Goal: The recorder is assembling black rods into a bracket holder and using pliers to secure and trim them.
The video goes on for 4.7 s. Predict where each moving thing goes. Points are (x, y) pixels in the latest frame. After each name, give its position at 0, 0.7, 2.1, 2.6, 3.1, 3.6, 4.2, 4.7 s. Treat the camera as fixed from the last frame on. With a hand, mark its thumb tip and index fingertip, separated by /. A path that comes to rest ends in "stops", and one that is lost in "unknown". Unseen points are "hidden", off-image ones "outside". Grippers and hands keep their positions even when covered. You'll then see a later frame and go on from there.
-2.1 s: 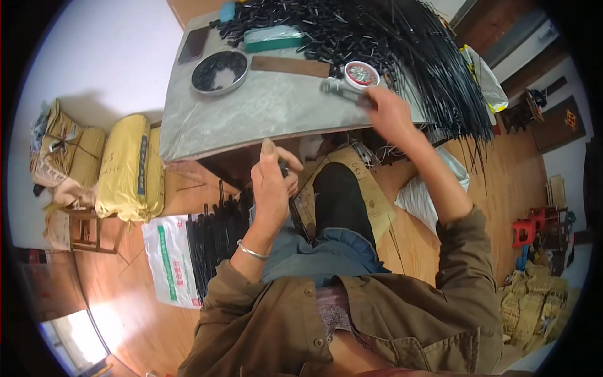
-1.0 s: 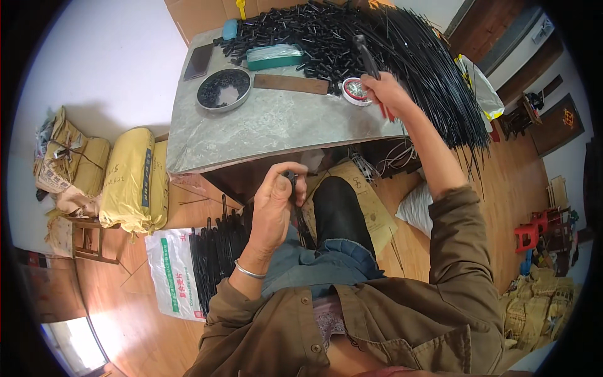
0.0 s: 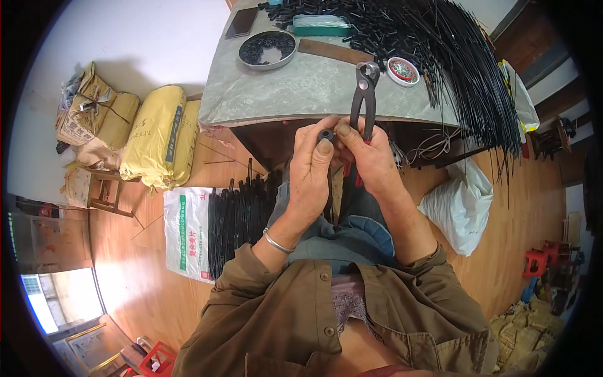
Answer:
red-handled pliers: (363, 118) (366, 119) (368, 146) (384, 196) (385, 198) (383, 197) (396, 201) (389, 199)
black rod bundle with round holder: (329, 188) (330, 189) (320, 192) (337, 201) (343, 206) (333, 204) (341, 205) (345, 209)
left hand: (328, 141)/(333, 123) (331, 142)/(338, 123) (298, 125)/(337, 139) (330, 127)/(351, 161) (333, 130)/(352, 161) (326, 130)/(344, 161) (340, 133)/(354, 163) (342, 138)/(353, 164)
right hand: (341, 124)/(335, 133) (344, 125)/(337, 133) (347, 161)/(336, 143) (374, 216)/(366, 216) (371, 210)/(373, 204) (372, 205)/(370, 208) (387, 211)/(388, 212) (377, 212)/(382, 213)

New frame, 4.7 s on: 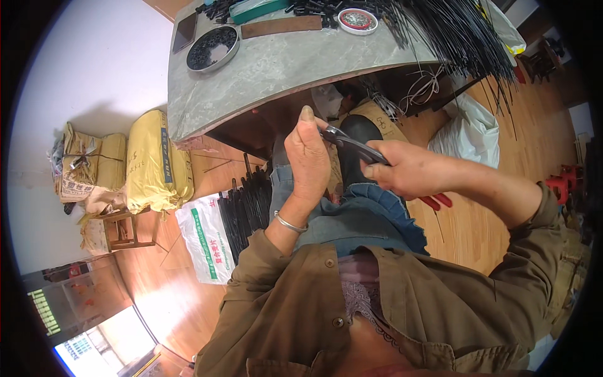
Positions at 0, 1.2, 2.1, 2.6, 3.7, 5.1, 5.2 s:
red-handled pliers: (380, 159) (320, 118) (330, 38) (331, 51) stops
black rod bundle with round holder: (330, 184) (299, 158) (131, 212) (213, 221) (227, 203) hidden hidden
left hand: (303, 110)/(327, 134) (233, 89)/(283, 90) (67, 204)/(86, 198) (221, 196)/(215, 194) (243, 180)/(236, 179) outside outside
right hand: (365, 178)/(372, 178) (323, 133)/(327, 123) (321, 48)/(330, 33) (330, 27)/(328, 18) outside unknown

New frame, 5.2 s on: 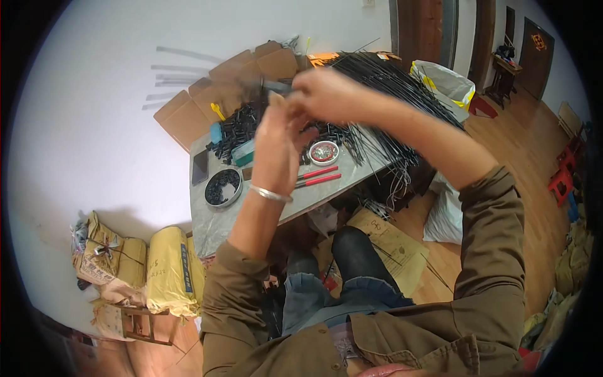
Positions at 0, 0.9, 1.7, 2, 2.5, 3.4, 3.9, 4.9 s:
bundle of hinged black ribs: (264, 87) (231, 141) (243, 170) (246, 176) (259, 188) (260, 183) (262, 177) (260, 177)
left hand: (269, 97)/(300, 101) (205, 105)/(224, 105) (238, 150)/(245, 144) (256, 178)/(264, 169) (263, 201)/(272, 198) (259, 175)/(268, 169) (266, 175)/(275, 172) (263, 170)/(269, 165)
right hand: (291, 102)/(299, 99) (256, 197)/(255, 196) (326, 186)/(324, 178) (328, 177)/(323, 158) (270, 161)/(259, 152) (261, 199)/(255, 198) (259, 148)/(258, 146) (270, 160)/(269, 155)

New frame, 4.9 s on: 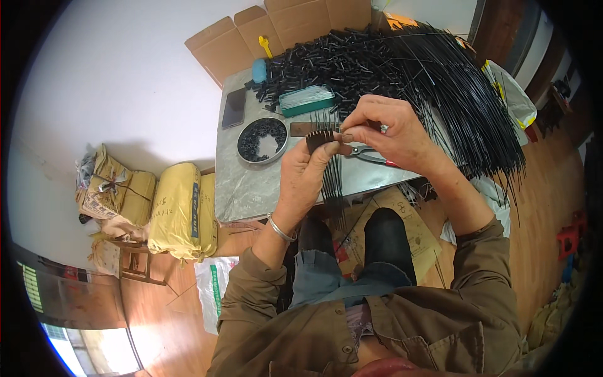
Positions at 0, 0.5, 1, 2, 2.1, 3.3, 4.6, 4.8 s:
bundle of hinged black ribs: (326, 151) (327, 149) (332, 150) (338, 159) (338, 160) (341, 166) (347, 173) (347, 183)
thin silver wire: (345, 132) (344, 130) (342, 131) (342, 136) (342, 137) (330, 156) (367, 105) (382, 141)
left hand: (334, 143)/(341, 137) (337, 143)/(344, 137) (342, 144)/(350, 138) (348, 156)/(353, 141) (348, 156)/(353, 141) (354, 162)/(355, 152) (354, 201)/(338, 156) (356, 210)/(342, 163)
right hand: (350, 134)/(350, 127) (351, 134)/(351, 127) (352, 132)/(355, 123) (351, 146)/(361, 131) (350, 145)/(360, 131) (336, 144)/(349, 125) (309, 97)/(311, 96) (310, 90)/(311, 88)

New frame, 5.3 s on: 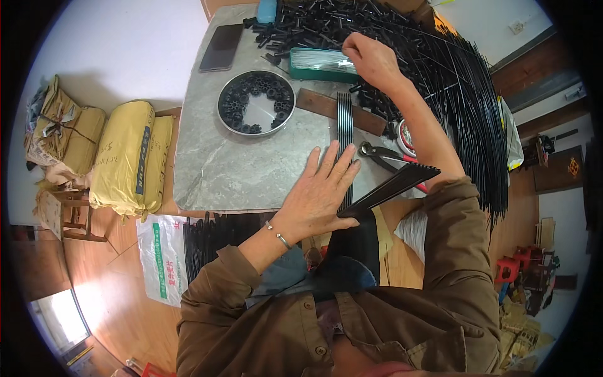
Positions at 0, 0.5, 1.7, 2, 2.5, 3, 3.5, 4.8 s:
bundle of hinged black ribs: (351, 193) (351, 192) hidden hidden (351, 191) (354, 185) (351, 184) (351, 180)
thin silver wire: (422, 167) (416, 168) hidden hidden (405, 172) (380, 173) (375, 173) (380, 164)
thin silver wire: hidden (364, 105) (361, 104) (358, 103) (360, 105) (354, 104) (346, 98) hidden
right hand: (349, 53)/(348, 51) (379, 111)/(372, 104) (380, 111)/(371, 104) (379, 109)/(370, 102) (376, 109)/(368, 101) (365, 100)/(365, 99) (357, 97)/(354, 95) (346, 62)/(347, 58)

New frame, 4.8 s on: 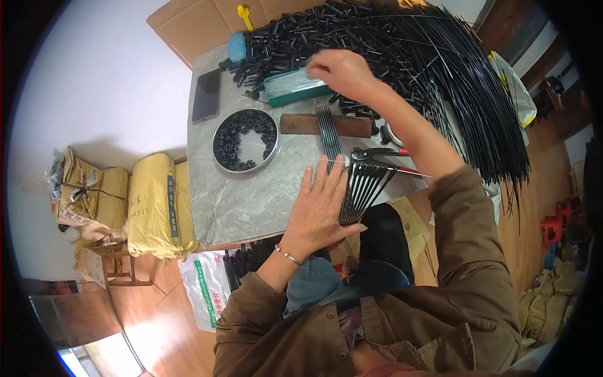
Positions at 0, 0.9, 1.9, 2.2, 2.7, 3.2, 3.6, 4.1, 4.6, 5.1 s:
bundle of hinged black ribs: (351, 188) (353, 194) (355, 195) (354, 195) (352, 203) (351, 208) stops
thin silver wire: (375, 166) (390, 167) (403, 156) (400, 159) (397, 187) (398, 195) (399, 194) (400, 191) stops
thin silver wire: hidden (338, 108) (327, 113) stops
left hand: (361, 229)/(347, 172) (362, 228)/(349, 172) (364, 227)/(351, 171) (362, 229)/(350, 173) (360, 238)/(355, 183) stops
right hand: (316, 77)/(317, 72) (359, 103)/(358, 102) (343, 102)/(341, 99) (336, 97)/(336, 93) (303, 77)/(303, 76) (362, 112)/(358, 110) (362, 113)/(356, 111) (363, 113)/(357, 111) (364, 112)/(358, 110) (353, 110)/(350, 110)

